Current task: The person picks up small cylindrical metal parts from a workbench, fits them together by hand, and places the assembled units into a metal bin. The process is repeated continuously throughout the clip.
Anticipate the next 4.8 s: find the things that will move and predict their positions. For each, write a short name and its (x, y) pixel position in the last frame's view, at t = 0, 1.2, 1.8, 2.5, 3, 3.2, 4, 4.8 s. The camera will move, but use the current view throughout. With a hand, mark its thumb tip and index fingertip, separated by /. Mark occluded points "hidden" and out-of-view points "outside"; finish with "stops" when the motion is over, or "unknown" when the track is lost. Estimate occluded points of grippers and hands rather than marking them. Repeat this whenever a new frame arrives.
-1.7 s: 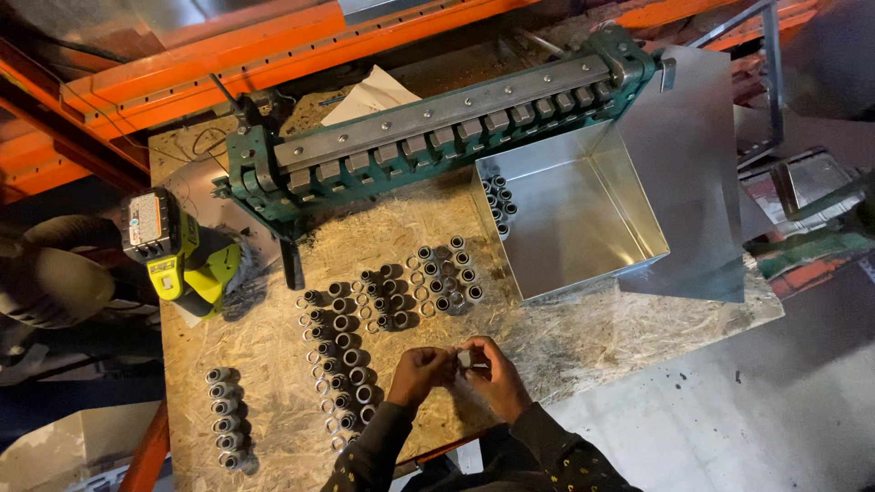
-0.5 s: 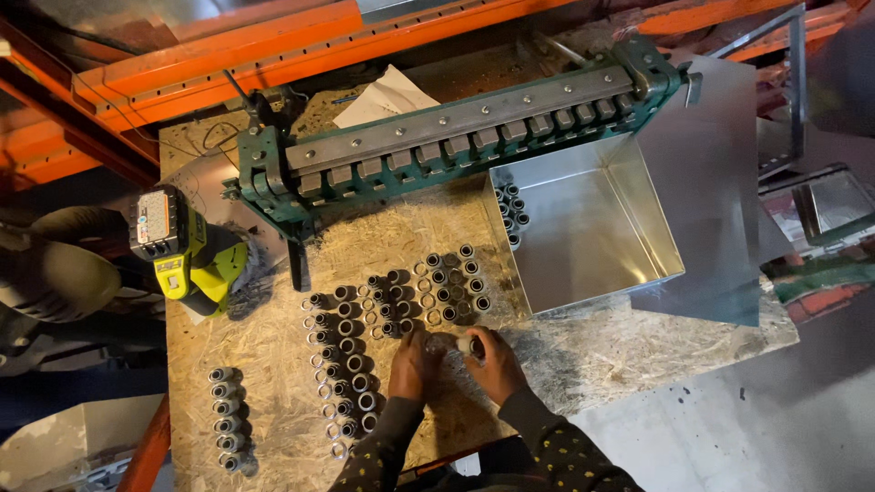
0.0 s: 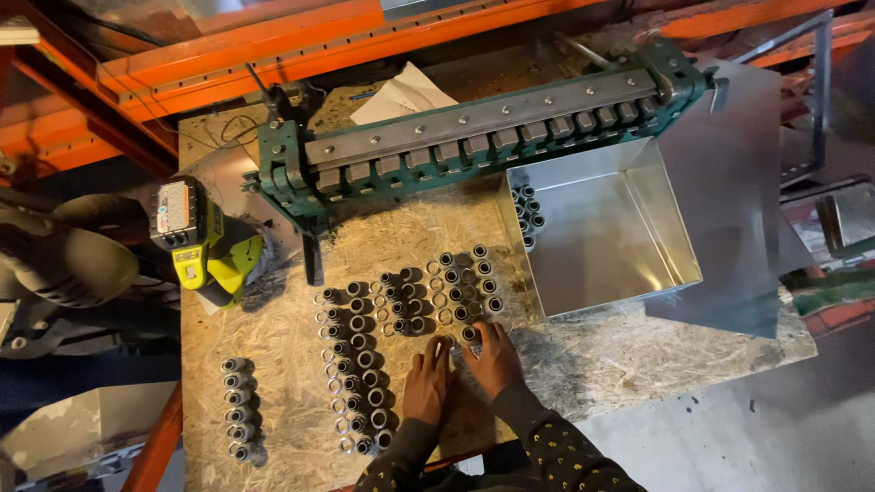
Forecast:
cylindrical metal conduit fitting: (529, 242) (529, 242) (533, 237) (519, 375) (510, 372) (510, 380) (521, 384) (515, 377)
left hand: (442, 366)/(446, 340) (442, 362)/(447, 328) (460, 389)/(464, 369) (517, 388)/(512, 372) (507, 387)/(498, 366) (499, 383)/(499, 372) (517, 394)/(515, 368) (496, 362)/(501, 384)
right hand: (463, 346)/(472, 326) (481, 339)/(488, 311) (537, 250)/(534, 225) (519, 375)/(510, 366) (513, 378)/(508, 359) (512, 387)/(506, 368) (525, 386)/(517, 367) (520, 388)/(516, 371)

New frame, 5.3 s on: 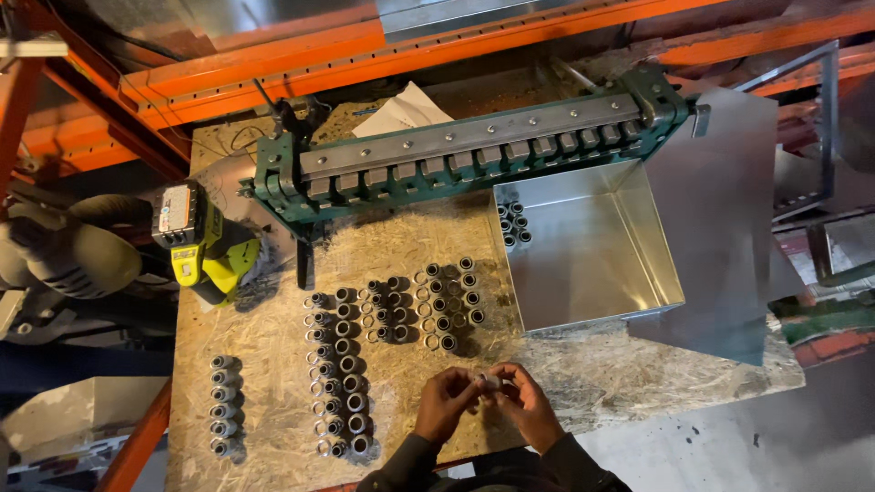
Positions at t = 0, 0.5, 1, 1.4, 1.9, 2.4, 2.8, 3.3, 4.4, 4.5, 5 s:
cylindrical metal conduit fitting: (492, 384) (488, 383) (497, 385) (505, 369) (500, 363) (486, 348) (484, 341) stops
cylindrical metal conduit fitting: (525, 236) (525, 236) (525, 236) (525, 236) (525, 236) (525, 236) (525, 236) (525, 236) (535, 240) (541, 245) (462, 400)
thin metal locknut ring: (480, 383) (478, 386) (477, 385) (465, 363) (467, 362) (466, 347) (465, 340) stops
thin metal locknut ring: hidden hidden hidden hidden hidden hidden hidden hidden hidden (533, 247) (455, 403)
left hand: (482, 382)/(481, 387) (486, 395)/(486, 375) (476, 368)/(478, 382) (472, 380)/(468, 359) (469, 405)/(474, 369) (467, 387)/(473, 354) (467, 382)/(474, 349) (468, 380)/(473, 351) (461, 422)/(468, 413) (455, 417)/(466, 409) (451, 413)/(447, 397)
right hand: (494, 395)/(490, 377) (492, 388)/(490, 373) (498, 395)/(495, 382) (502, 380)/(499, 358) (497, 377)/(497, 351) (484, 358)/(488, 336) (481, 352)/(487, 330) (478, 348)/(489, 324) (529, 245)/(539, 229) (538, 246)/(551, 232) (466, 401)/(463, 388)

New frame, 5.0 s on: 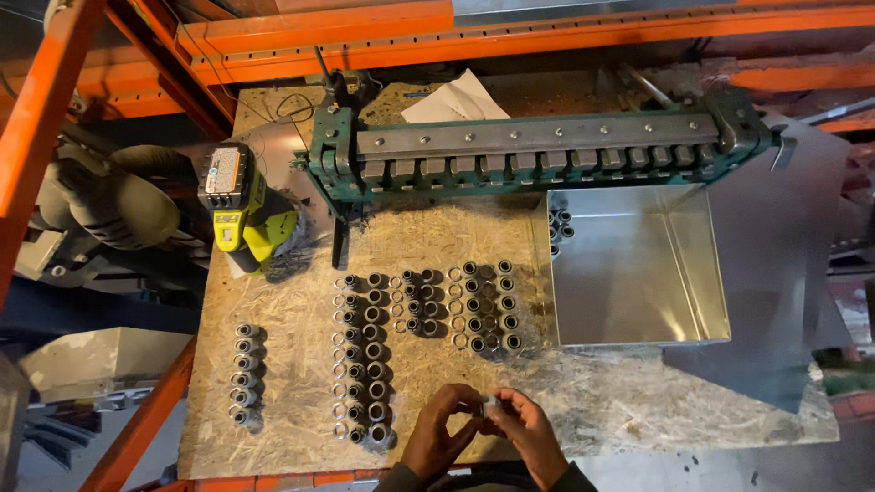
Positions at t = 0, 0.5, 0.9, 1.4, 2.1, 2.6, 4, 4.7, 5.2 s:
cylindrical metal conduit fitting: (492, 405) (469, 404) (475, 398) (470, 402) (468, 400) (471, 396) (482, 362) stops
thin metal locknut ring: (483, 406) (461, 405) (467, 397) (463, 401) (460, 398) (455, 393) (457, 362) stops
left hand: (481, 417)/(479, 400) (468, 419)/(458, 385) (455, 408)/(455, 384) (458, 414)/(455, 373) (464, 413)/(465, 394) (461, 377)/(456, 412) (453, 386)/(459, 360) (455, 405)/(453, 372) (450, 409)/(443, 379)
right hand: (492, 405)/(488, 391) (473, 406)/(473, 388) (478, 404)/(479, 387) (473, 405)/(473, 390) (473, 403)/(473, 387) (474, 408)/(475, 392) (476, 371)/(488, 350) (573, 298)/(574, 289) (559, 259)/(564, 245)

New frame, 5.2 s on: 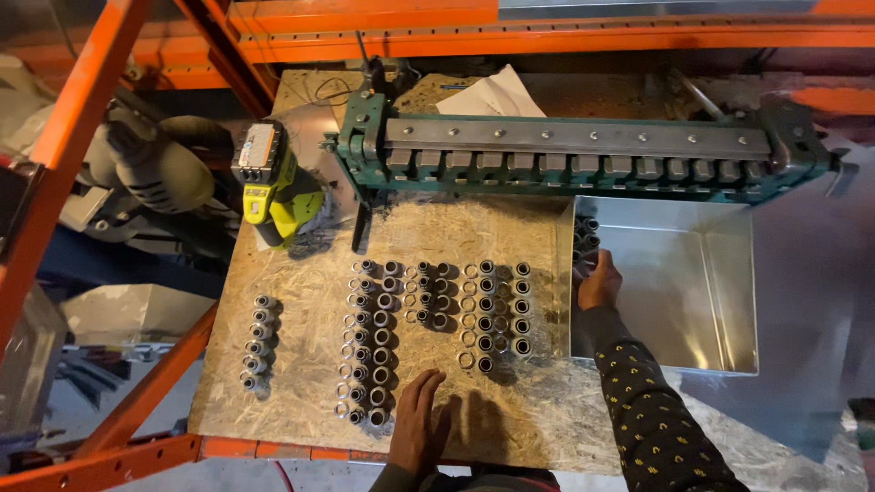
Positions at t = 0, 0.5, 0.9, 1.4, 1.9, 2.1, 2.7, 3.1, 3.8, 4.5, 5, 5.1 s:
cylindrical metal conduit fitting: (584, 260) (579, 298) (508, 416) (510, 418) (507, 427) (513, 428) (516, 428) (536, 413) (538, 400) (520, 370) stops
thin metal locknut ring: hidden hidden (498, 415) (500, 415) (496, 423) (502, 424) (506, 423) (490, 393) (504, 386) (499, 371) stops
left hand: (448, 405)/(444, 375) (464, 413)/(465, 388) (498, 427)/(493, 415) (493, 429)/(495, 394) (495, 419)/(491, 403) (505, 438)/(501, 420) (518, 441)/(523, 432) (508, 398)/(499, 400) (502, 440)/(512, 399) (510, 425)/(506, 382) (503, 421)/(508, 381) (503, 419)/(507, 380)
right hand: (580, 268)/(587, 255) (574, 303)/(587, 289) (504, 423)/(502, 403) (509, 423)/(509, 399) (507, 431)/(506, 408) (513, 429)/(512, 408) (527, 432)/(519, 415) (536, 425)/(541, 404) (525, 407)/(540, 393) (514, 381)/(528, 367) stops

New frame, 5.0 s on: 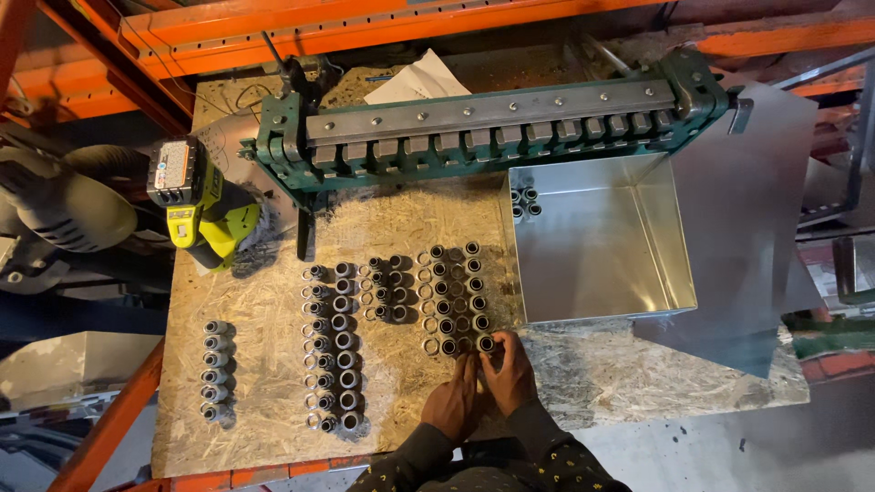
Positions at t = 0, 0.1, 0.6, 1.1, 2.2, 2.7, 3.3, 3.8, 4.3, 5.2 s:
cylindrical metal conduit fitting: (535, 209) (535, 209) (535, 209) (535, 209) (527, 308) (455, 399) (449, 401) (443, 397) (442, 398) (458, 385)
thin metal locknut ring: hidden hidden hidden hidden hidden (447, 400) (439, 400) (432, 398) (430, 398) (432, 373)
left hand: (477, 396)/(476, 357) (478, 395)/(475, 356) (480, 401)/(480, 361) (474, 409)/(479, 404) (461, 401)/(463, 383) (441, 405)/(442, 400) (424, 393)/(423, 384) (417, 381)/(425, 390) (432, 392)/(430, 382) (429, 392)/(432, 374)
right hand: (483, 354)/(494, 339) (483, 354)/(495, 339) (495, 353)/(509, 330) (539, 232)/(556, 207) (528, 308)/(534, 301) (458, 408)/(456, 389) (450, 406)/(450, 387) (444, 406)/(446, 386) (443, 407)/(447, 387) (456, 395)/(461, 378)

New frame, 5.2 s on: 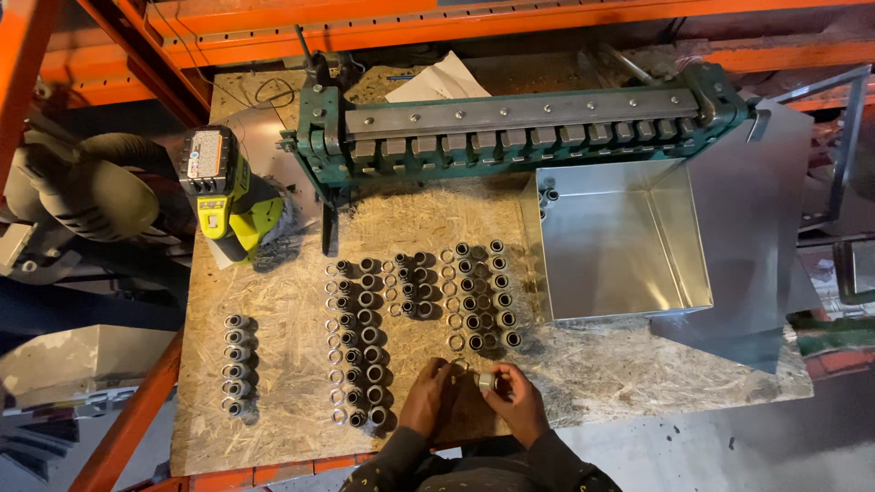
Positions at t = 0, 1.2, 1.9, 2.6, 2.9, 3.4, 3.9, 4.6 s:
cylindrical metal conduit fitting: (541, 213) (541, 213) (541, 213) (541, 213) (541, 213) (550, 211) (537, 332) (503, 420)
left hand: (455, 387)/(457, 370) (456, 381)/(455, 360) (458, 377)/(453, 361) (446, 380)/(449, 368) (446, 386)/(455, 377) (445, 403)/(452, 386) (484, 389)/(484, 373) (493, 425)/(493, 408)
right hand: (483, 390)/(487, 373) (478, 382)/(491, 351) (474, 376)/(485, 346) (532, 328)/(538, 315) (553, 247)/(568, 228) (554, 220)/(553, 209) (547, 337)/(539, 323) (505, 422)/(503, 399)

